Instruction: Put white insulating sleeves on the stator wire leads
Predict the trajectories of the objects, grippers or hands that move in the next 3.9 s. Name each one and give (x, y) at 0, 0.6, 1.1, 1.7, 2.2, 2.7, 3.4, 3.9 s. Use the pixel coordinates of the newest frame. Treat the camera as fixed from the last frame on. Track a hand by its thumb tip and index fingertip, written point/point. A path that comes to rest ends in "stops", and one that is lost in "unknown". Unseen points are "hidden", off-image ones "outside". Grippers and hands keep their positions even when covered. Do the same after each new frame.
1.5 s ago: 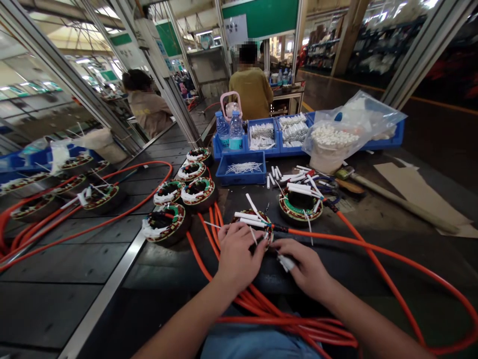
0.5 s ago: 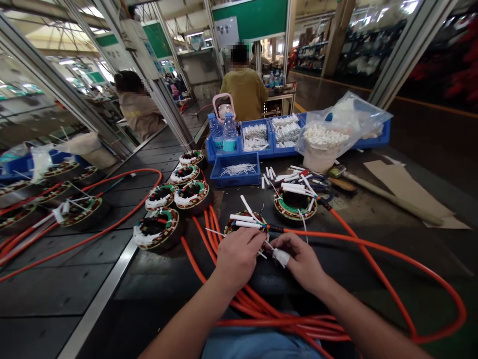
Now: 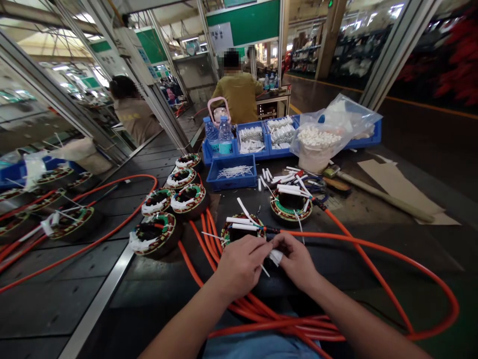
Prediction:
long orange cable: (377, 246) (377, 246) (345, 242) (300, 165) (352, 213) stops
left hand: (267, 255)/(277, 247) (264, 261)/(258, 249) (239, 268)/(244, 244) (275, 257)/(256, 245) (233, 240)/(244, 241) (241, 253)/(240, 249) (242, 255)/(247, 245) (243, 253)/(237, 249)
right hand: (271, 255)/(272, 250) (274, 250)/(273, 263) (359, 244)/(359, 220) (298, 172)/(290, 159) (253, 267)/(246, 251) (258, 257)/(253, 255) (262, 263)/(249, 251) (263, 258)/(247, 249)

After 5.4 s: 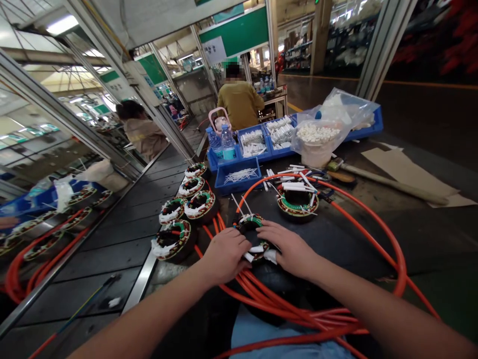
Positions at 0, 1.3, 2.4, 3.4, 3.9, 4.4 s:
white insulating sleeve: hidden (289, 188) (259, 268) (273, 256) stops
left hand: (250, 266)/(248, 253) (263, 261)/(258, 243) (250, 261)/(245, 252) (258, 263)/(254, 244) stops
right hand: (275, 253)/(255, 241) (296, 184)/(291, 181) (264, 232)/(262, 237) (270, 185)/(270, 188) unknown

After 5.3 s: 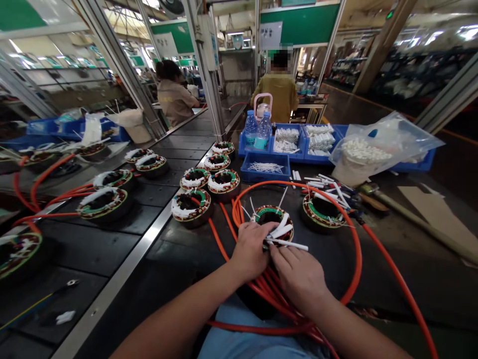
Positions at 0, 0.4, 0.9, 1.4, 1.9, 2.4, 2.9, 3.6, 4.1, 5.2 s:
white insulating sleeve: (295, 245) (293, 245) (293, 242) (285, 243) (279, 234) (280, 238) (279, 239) hidden hidden hidden
white insulating sleeve: (273, 247) (275, 251) (285, 249) (291, 251) (285, 245) (282, 246) (280, 248) hidden hidden hidden
left hand: (268, 245)/(278, 226) (272, 250)/(278, 227) (274, 246)/(275, 224) (274, 244)/(276, 222) (282, 244)/(276, 224) (276, 257)/(277, 237) (281, 258)/(279, 235) (278, 246)/(282, 236) (281, 253)/(279, 227) (283, 243)/(286, 222)
right hand: (280, 258)/(269, 247) (288, 258)/(275, 245) (300, 258)/(291, 243) (301, 262)/(292, 253) (291, 250)/(291, 239) unknown

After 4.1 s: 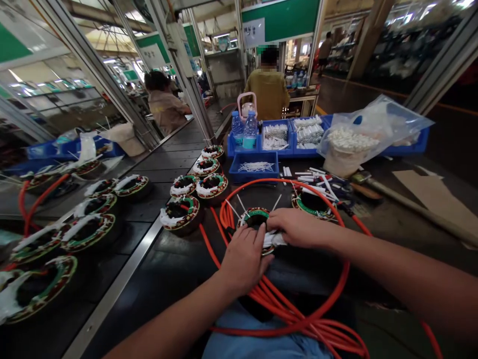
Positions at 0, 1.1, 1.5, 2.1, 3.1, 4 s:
thin white tie: hidden (369, 141) (298, 266) (293, 273) (279, 239) (266, 231)
left hand: (269, 254)/(266, 228) (269, 244)/(271, 222) (270, 244)/(271, 225) (268, 245)/(271, 223) (268, 245)/(279, 234) (275, 250)/(264, 244)
right hand: (282, 234)/(270, 236) (375, 147)/(371, 137) (341, 330)/(330, 321) (336, 337)/(324, 326) (276, 247)/(283, 244) (270, 231)/(271, 233)

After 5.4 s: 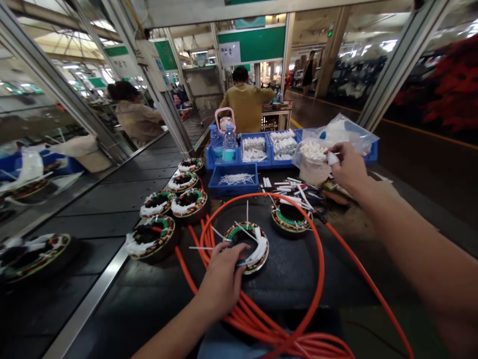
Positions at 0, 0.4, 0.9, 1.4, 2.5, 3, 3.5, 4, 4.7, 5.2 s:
thin white tie: (325, 153) (278, 270) (271, 303) (258, 278) hidden (251, 265) (243, 251) hidden hidden hidden
thin white tie: hidden hidden hidden hidden hidden hidden hidden (326, 158) (280, 306) (280, 307)
left hand: (240, 264)/(249, 248) (240, 272)/(249, 248) (243, 268)/(249, 244) (244, 268)/(256, 261) (247, 267)/(253, 267) (252, 270)/(250, 266) (249, 280)/(250, 264) (249, 274)/(255, 265) (254, 275)/(258, 265) (253, 277)/(257, 260)
right hand: (330, 156)/(329, 149) (317, 310)/(307, 308) outside (260, 283)/(262, 275) (253, 261)/(261, 264) (253, 262)/(253, 262) (272, 220)/(268, 216) (331, 162)/(329, 156) outside outside

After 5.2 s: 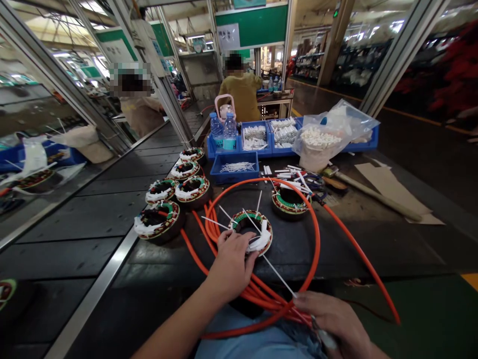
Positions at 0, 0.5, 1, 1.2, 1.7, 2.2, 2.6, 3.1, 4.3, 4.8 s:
thin white tie: (279, 275) (268, 261) (266, 255) (263, 245) (264, 248) (263, 247) (263, 246) hidden (249, 231) (251, 230)
left hand: (254, 252)/(258, 237) (254, 253)/(261, 242) (255, 250)/(263, 242) (256, 251)/(264, 243) (256, 250)/(263, 243) (255, 250)/(263, 242) (256, 250)/(263, 242) (251, 252)/(260, 245) (252, 262)/(250, 253) (251, 261)/(253, 247)
right hand: (315, 330)/(304, 320) (277, 265)/(273, 264) (270, 263)/(270, 256) (265, 253)/(269, 247) (266, 258)/(273, 251) (266, 259)/(273, 252) (263, 254)/(271, 249) (257, 253)/(262, 255) (316, 187)/(308, 180) (312, 188)/(299, 178)

